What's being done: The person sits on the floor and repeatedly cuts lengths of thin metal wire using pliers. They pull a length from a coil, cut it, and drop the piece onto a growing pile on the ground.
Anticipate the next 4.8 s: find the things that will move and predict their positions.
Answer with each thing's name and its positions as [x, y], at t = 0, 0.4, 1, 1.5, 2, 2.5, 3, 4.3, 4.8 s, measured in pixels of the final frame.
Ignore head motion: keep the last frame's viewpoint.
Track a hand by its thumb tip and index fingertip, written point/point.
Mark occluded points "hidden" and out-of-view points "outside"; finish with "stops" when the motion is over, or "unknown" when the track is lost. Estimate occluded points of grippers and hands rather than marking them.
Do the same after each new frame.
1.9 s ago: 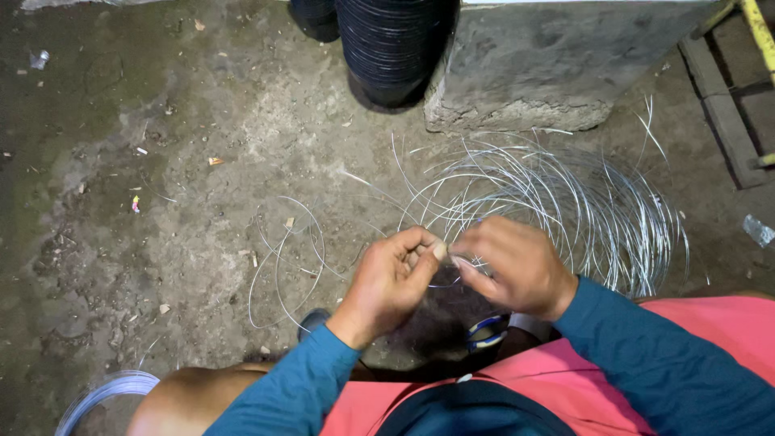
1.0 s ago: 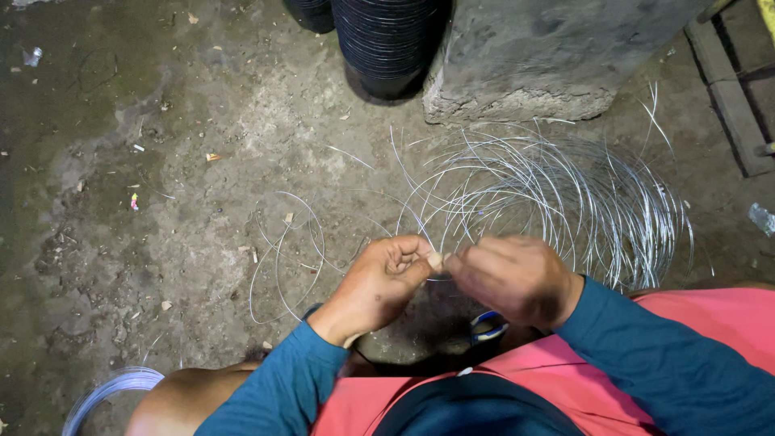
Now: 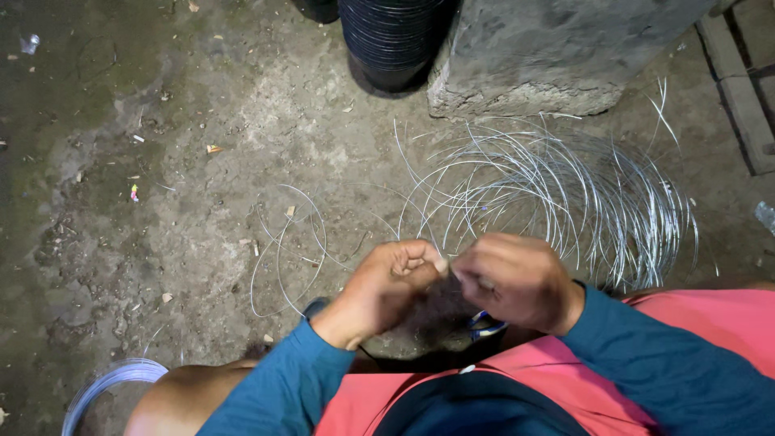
twisted silver wire strands: [448, 263] [451, 250] [445, 243] [450, 237] [459, 243] [393, 225] [328, 220] [179, 190] [186, 191]
single curved silver wire: hidden hidden hidden hidden hidden hidden hidden [337, 269] [311, 186]
left hand: [446, 270]/[449, 275] [437, 252]/[444, 259] [440, 245]/[442, 234] [443, 256]/[442, 234] [447, 272]/[450, 248] [379, 241]/[403, 255] [316, 238]/[330, 231] [174, 206]/[199, 202] [188, 208]/[208, 206]
right hand: [464, 277]/[460, 269] [465, 249]/[461, 240] [456, 249]/[456, 241] [465, 237]/[456, 238] [485, 233]/[480, 246] [455, 195]/[482, 214] [380, 197]/[402, 211] [336, 284]/[333, 256] [323, 206]/[313, 204]

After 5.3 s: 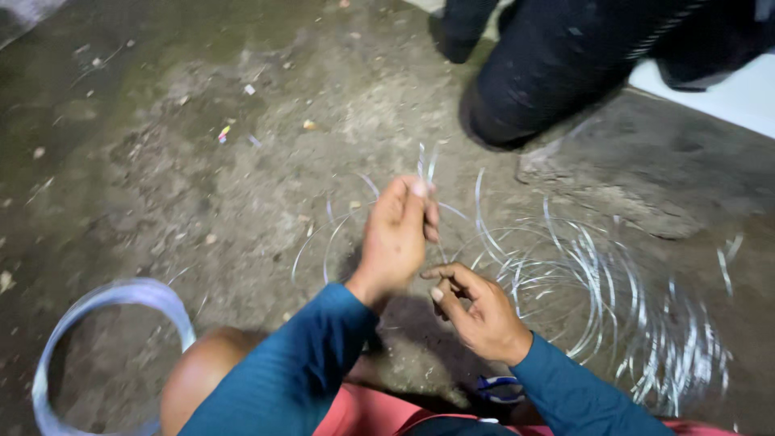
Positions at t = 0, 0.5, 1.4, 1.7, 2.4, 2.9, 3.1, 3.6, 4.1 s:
twisted silver wire strands: [421, 173] [487, 195] [565, 258] [569, 263] [565, 266] [558, 265] [562, 265] [562, 286] [541, 278]
single curved silver wire: [438, 248] [485, 260] [565, 258] [569, 263] [565, 266] hidden hidden hidden hidden
left hand: [421, 186]/[433, 192] [474, 196]/[493, 203] [556, 270]/[558, 258] [557, 282]/[573, 267] [557, 276]/[561, 273] [538, 270]/[543, 268] [541, 272]/[546, 268] [552, 298]/[555, 288] [543, 274]/[547, 269]
right hand: [435, 290]/[424, 278] [505, 303]/[489, 292] [593, 253]/[575, 249] [585, 260]/[569, 257] [614, 268]/[593, 263] [578, 272]/[581, 256] [582, 273]/[589, 263] [584, 300]/[591, 287] [542, 290]/[536, 284]

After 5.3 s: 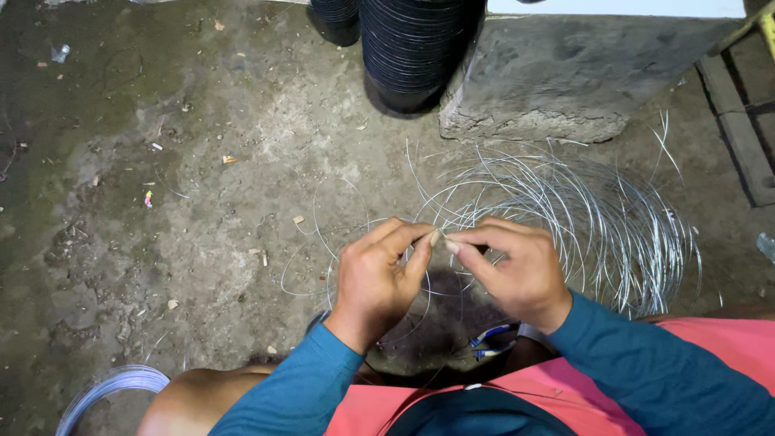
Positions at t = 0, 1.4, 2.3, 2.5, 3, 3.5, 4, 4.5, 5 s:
twisted silver wire strands: [442, 239] [462, 262] [457, 257] [456, 253] [458, 263] [467, 271] [459, 260] stops
left hand: [430, 240]/[432, 229] [455, 273]/[457, 272] [441, 275]/[450, 255] [437, 259]/[445, 241] [451, 269]/[452, 260] [446, 289]/[458, 273] [446, 272]/[449, 258] [436, 285]/[450, 266] [445, 270]/[448, 261]
right hand: [460, 250]/[456, 238] [471, 263]/[461, 254] [474, 256]/[469, 262] [471, 264]/[478, 272] [470, 262]/[469, 250] [465, 262]/[474, 280] [463, 265]/[469, 250] [473, 275]/[473, 269] [465, 271]/[472, 258]

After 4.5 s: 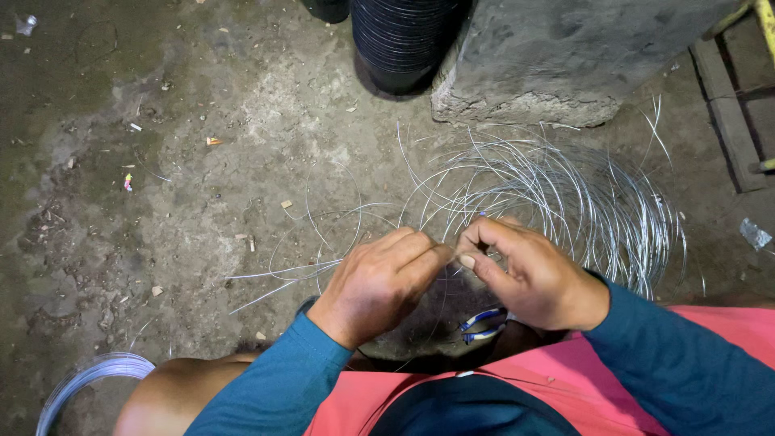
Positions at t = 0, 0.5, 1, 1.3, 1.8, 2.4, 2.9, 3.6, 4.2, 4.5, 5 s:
twisted silver wire strands: [454, 253] [451, 249] [458, 256] [461, 260] [461, 259] [466, 252] [495, 196] [425, 217] [299, 158] [304, 139] [364, 168]
left hand: [429, 272]/[443, 253] [439, 256]/[442, 247] [449, 268]/[449, 259] [451, 276]/[447, 266] [439, 282]/[452, 264] [450, 267]/[453, 253] [367, 206]/[376, 198] [435, 229]/[448, 218] [292, 152]/[308, 147] [311, 149]/[324, 143] [362, 184]/[370, 187]
right hand: [467, 262]/[467, 256] [459, 258]/[466, 245] [469, 260]/[465, 258] [467, 259]/[472, 274] [467, 258]/[473, 273] [475, 250]/[484, 244] [533, 196]/[542, 194] [449, 227]/[454, 223] [437, 311]/[438, 303] [428, 304]/[428, 289] [482, 338]/[469, 318]

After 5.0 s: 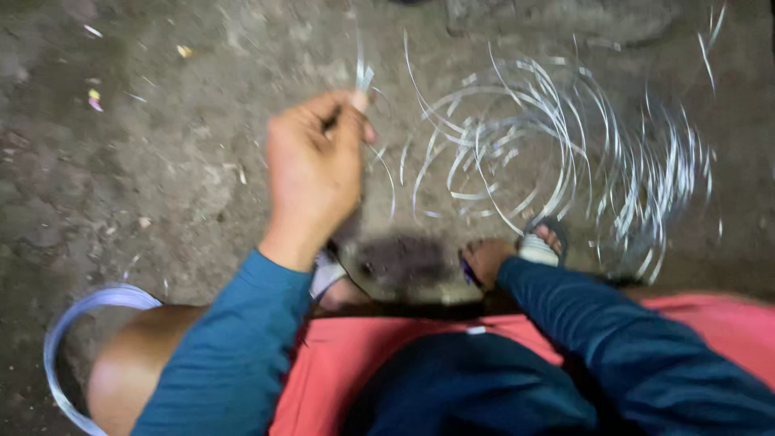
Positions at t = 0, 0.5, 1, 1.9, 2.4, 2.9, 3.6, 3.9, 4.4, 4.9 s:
blue-handled pliers: [470, 270] [446, 242] [433, 132] [430, 138] [432, 142] [421, 152] [600, 39] [600, 39] [514, 186] [496, 207]
twisted silver wire strands: [363, 80] [360, 77] [380, 90] [394, 125] [394, 134] [296, 30] [487, 109] [476, 114] [454, 131] [462, 150]
left hand: [359, 101]/[370, 107] [359, 97]/[358, 72] [369, 115]/[375, 91] [378, 145]/[392, 126] [378, 151]/[392, 132] [304, 56]/[313, 28] [445, 191]/[440, 173] [453, 165]/[457, 157] [422, 176]/[428, 146] [418, 208]/[437, 153]
right hand: [478, 274]/[467, 254] [447, 255]/[449, 243] [432, 157]/[409, 149] [422, 165]/[424, 154] [424, 164]/[432, 154] [406, 191]/[405, 171] [516, 62]/[532, 40] [529, 57]/[533, 27] [497, 215]/[498, 216] [482, 236]/[481, 212]

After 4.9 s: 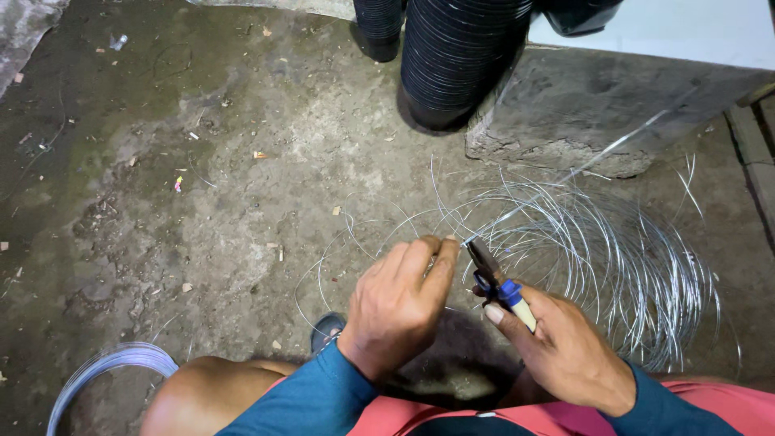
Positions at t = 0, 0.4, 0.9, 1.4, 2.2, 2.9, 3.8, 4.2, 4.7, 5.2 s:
left hand: [438, 279]/[453, 239] [443, 278]/[452, 234] [445, 275]/[449, 238] [439, 276]/[448, 239] [453, 259]/[456, 247] [453, 256]/[455, 253] [456, 259]/[469, 268] [455, 259]/[471, 270] [451, 256]/[466, 268] [452, 261]/[466, 278]
right hand: [489, 314]/[488, 295] [487, 313]/[489, 292] [487, 314]/[496, 298] [486, 308]/[501, 301] [486, 308]/[500, 301] [482, 314]/[489, 303] [480, 320]/[484, 310] [479, 324]/[472, 300] [478, 318]/[491, 311] [476, 314]/[480, 298]

